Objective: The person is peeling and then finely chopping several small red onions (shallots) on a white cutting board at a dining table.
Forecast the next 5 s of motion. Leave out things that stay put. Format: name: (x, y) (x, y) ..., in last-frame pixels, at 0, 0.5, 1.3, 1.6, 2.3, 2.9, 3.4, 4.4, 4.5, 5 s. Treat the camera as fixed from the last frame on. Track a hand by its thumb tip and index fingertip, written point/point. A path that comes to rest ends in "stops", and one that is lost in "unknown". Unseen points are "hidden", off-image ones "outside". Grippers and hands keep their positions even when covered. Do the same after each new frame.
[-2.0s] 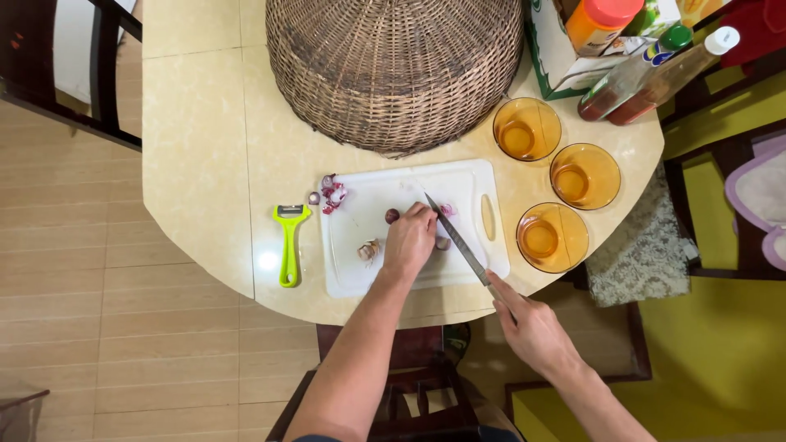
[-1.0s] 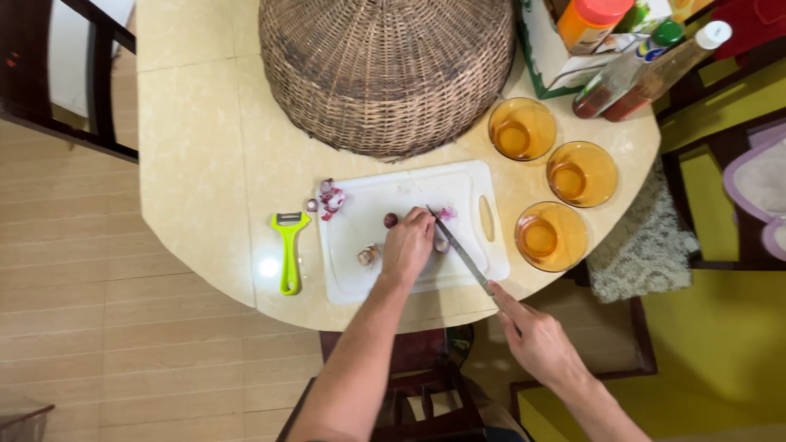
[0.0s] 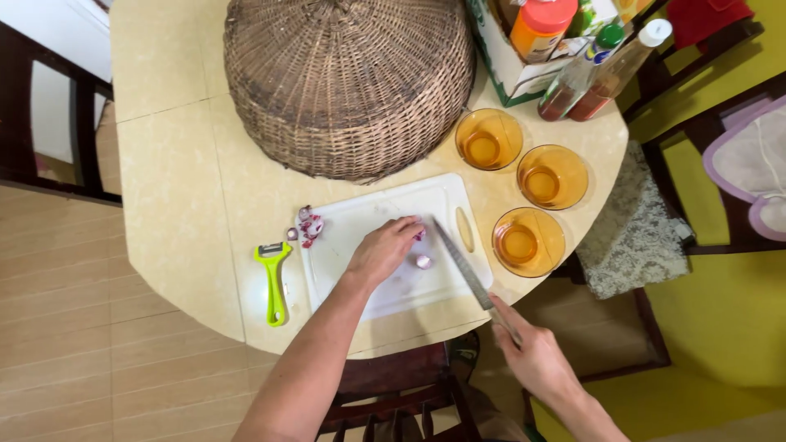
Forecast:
long kitchen knife: (475, 285) (470, 282) (465, 285) (458, 270) (463, 277) (464, 278) (460, 275) (449, 262) (460, 278) (448, 263)
right hand: (493, 329)/(491, 289) (492, 329)/(488, 290) (487, 333)/(482, 294) (488, 315)/(479, 278) (497, 323)/(488, 288) (496, 328)/(487, 294) (490, 321)/(481, 288) (481, 309)/(471, 277) (493, 322)/(484, 290) (480, 309)/(472, 278)

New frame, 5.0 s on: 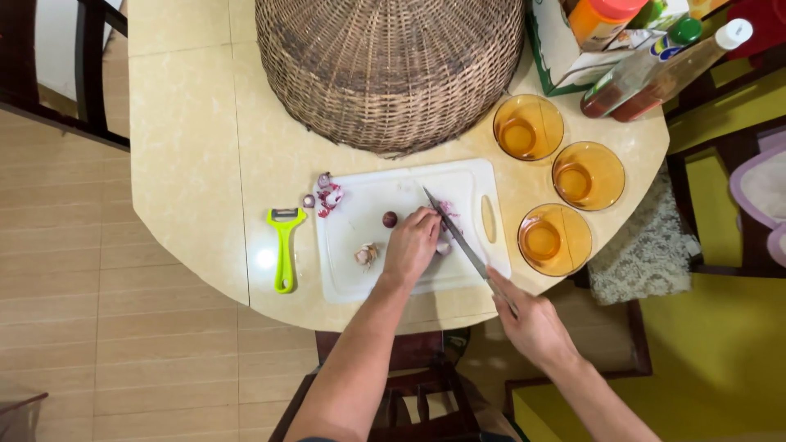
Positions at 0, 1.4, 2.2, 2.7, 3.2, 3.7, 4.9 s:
long kitchen knife: (470, 254) (472, 266) (490, 274) (503, 287) (473, 284) (472, 282) (460, 274)
peeled shallot half: (443, 247) (448, 249) hidden hidden (419, 241) (417, 246) (418, 234)
whole dark red shallot: (389, 219) (389, 219) (389, 219) (389, 219) (381, 222) (359, 229) (359, 229)
left hand: (438, 226)/(439, 223) (438, 254)/(441, 241) (438, 219)/(439, 201) (438, 243)/(447, 222) (377, 238)/(384, 224) (418, 254)/(421, 240) (420, 236)/(419, 235)
right hand: (499, 305)/(494, 272) (497, 313)/(490, 279) (508, 326)/(511, 291) (518, 337)/(519, 313) (502, 333)/(506, 312) (497, 331)/(504, 309) (490, 325)/(483, 291)

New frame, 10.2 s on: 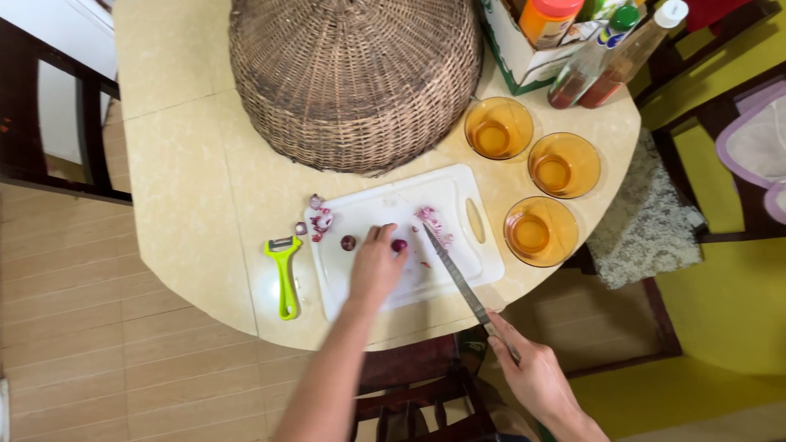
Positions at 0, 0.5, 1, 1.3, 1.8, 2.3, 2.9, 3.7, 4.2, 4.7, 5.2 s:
long kitchen knife: (464, 289) (457, 293) (450, 291) (446, 284) (446, 280) (465, 294) (457, 288) (478, 285) (474, 286) (463, 287) (459, 293)
peeled shallot half: (399, 246) (404, 246) (407, 246) (407, 247) (408, 246) (414, 243) (412, 240) (421, 234) (404, 247) (410, 250) (411, 251)
left hand: (406, 250)/(393, 234) (406, 256)/(402, 237) (386, 260)/(404, 250) (388, 258)/(406, 249) (388, 257)/(407, 249) (401, 251)/(414, 238) (388, 257)/(407, 252) (408, 246)/(426, 235) (390, 244)/(403, 246) (403, 261)/(413, 245) (398, 259)/(411, 251)
right hand: (493, 344)/(492, 309) (488, 347)/(487, 313) (480, 340)/(475, 307) (476, 327)/(469, 296) (481, 326)/(472, 295) (495, 341)/(490, 309) (486, 337)/(484, 308) (506, 340)/(505, 301) (497, 337)/(500, 303) (489, 340)/(491, 308) (485, 349)/(484, 311)

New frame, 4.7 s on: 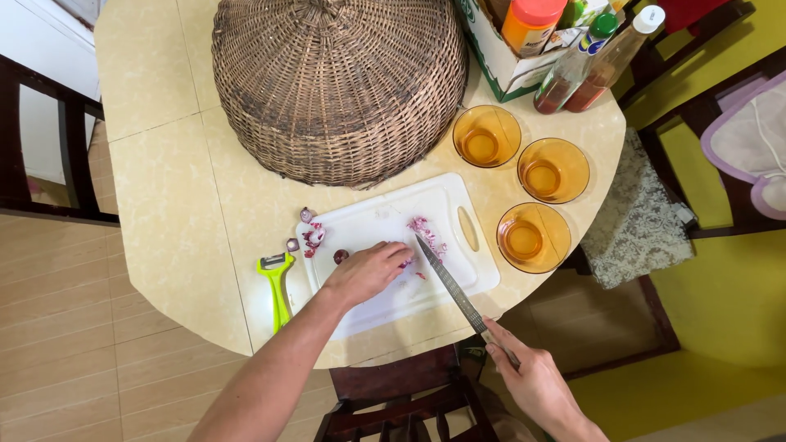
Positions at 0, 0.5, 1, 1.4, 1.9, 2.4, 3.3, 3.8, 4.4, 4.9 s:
long kitchen knife: (459, 297) (455, 304) (450, 289) (446, 293) (442, 289) (450, 297) (441, 293) (446, 298) (454, 309) (474, 289)
peeled shallot half: (404, 262) (406, 262) (410, 249) (409, 247) (409, 248) (412, 248) (410, 250) (409, 249) (410, 245) (420, 245)
left hand: (397, 273)/(408, 256) (393, 271)/(406, 262) (411, 257)/(410, 247) (409, 255)/(408, 247) (406, 255)/(408, 248) (406, 252)/(408, 249) (404, 256)/(406, 254) (405, 255)/(407, 254) (404, 255)/(405, 255) (397, 254)/(396, 235)
right hand: (488, 351)/(488, 318) (483, 360)/(481, 321) (478, 343)/(476, 308) (473, 341)/(469, 308) (467, 338)/(463, 305) (476, 351)/(474, 318) (471, 342)/(467, 311) (474, 348)/(471, 314) (485, 364)/(482, 327) (490, 337)/(493, 303)

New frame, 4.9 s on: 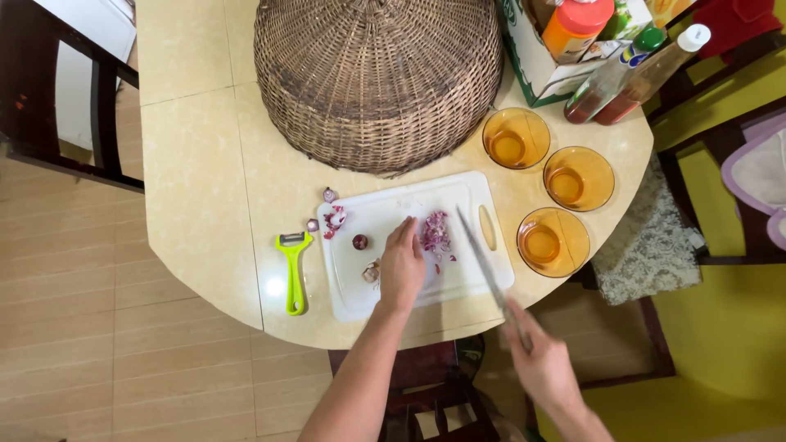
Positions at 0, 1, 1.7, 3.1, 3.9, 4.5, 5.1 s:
long kitchen knife: (490, 279) (483, 286) (457, 294) (454, 288) (442, 279) (442, 281) (470, 297)
whole dark red shallot: (360, 242) (360, 242) (401, 262) (406, 251) (404, 249) (403, 247) (410, 257)
left hand: (416, 238)/(417, 220) (374, 283)/(372, 267) (404, 265)/(396, 253) (410, 256)/(406, 246) (405, 249)/(400, 243) (406, 249)/(400, 243) (415, 266)/(412, 248)
right hand: (503, 326)/(507, 294) (522, 327)/(514, 295) (488, 335)/(488, 312) (489, 338)/(482, 302) (473, 326)/(466, 296) (475, 329)/(467, 300) (507, 353)/(504, 321)

